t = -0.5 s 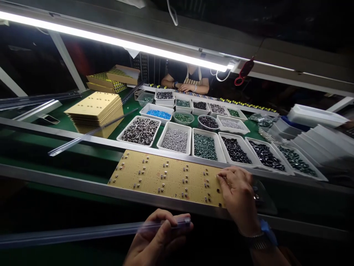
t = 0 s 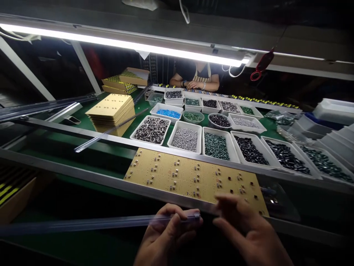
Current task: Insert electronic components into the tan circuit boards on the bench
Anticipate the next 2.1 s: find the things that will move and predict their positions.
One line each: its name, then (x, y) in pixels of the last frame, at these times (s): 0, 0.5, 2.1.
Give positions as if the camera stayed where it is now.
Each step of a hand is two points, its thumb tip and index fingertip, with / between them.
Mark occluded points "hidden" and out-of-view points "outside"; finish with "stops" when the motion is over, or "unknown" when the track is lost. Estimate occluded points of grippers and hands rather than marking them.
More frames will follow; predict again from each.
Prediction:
right hand: (217, 212)/(215, 196) (202, 218)/(200, 227) (193, 220)/(192, 227)

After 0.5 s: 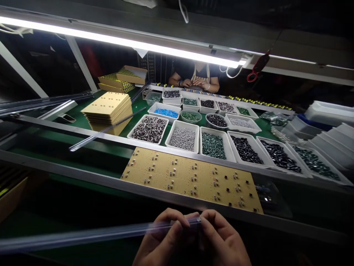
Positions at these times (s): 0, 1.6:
right hand: (200, 217)/(197, 225) (191, 218)/(190, 225)

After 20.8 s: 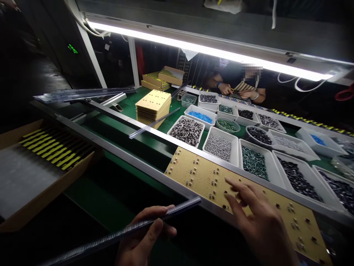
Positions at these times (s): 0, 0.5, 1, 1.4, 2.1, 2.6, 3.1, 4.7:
clear plastic tube full of chips: (122, 233) (112, 235) (102, 236) (104, 236) (103, 237) (102, 237) (105, 237) (110, 230)
small black IC chip: hidden (196, 210) (201, 190) (199, 193) stops
small black IC chip: hidden hidden hidden hidden (197, 209) (203, 178) (202, 179) (200, 179)
right hand: (230, 193)/(225, 180) (195, 212)/(196, 210) (204, 189)/(201, 192) (202, 192)/(199, 193) (195, 206)/(195, 209) (206, 176)/(205, 180) (205, 177)/(204, 181) (208, 171)/(205, 172)

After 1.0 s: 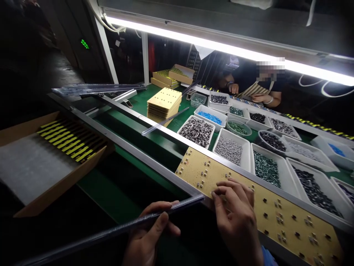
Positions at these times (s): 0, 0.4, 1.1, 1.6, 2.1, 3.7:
clear plastic tube full of chips: (117, 231) (119, 230) (118, 231) (118, 232) (120, 232) (125, 225)
small black IC chip: hidden hidden (212, 213) (216, 181) (215, 182) (213, 182)
right hand: (218, 193)/(215, 196) (215, 195)/(212, 197) (210, 210)/(208, 212) (219, 180)/(218, 183) (218, 181)/(217, 185) (222, 174)/(219, 175)

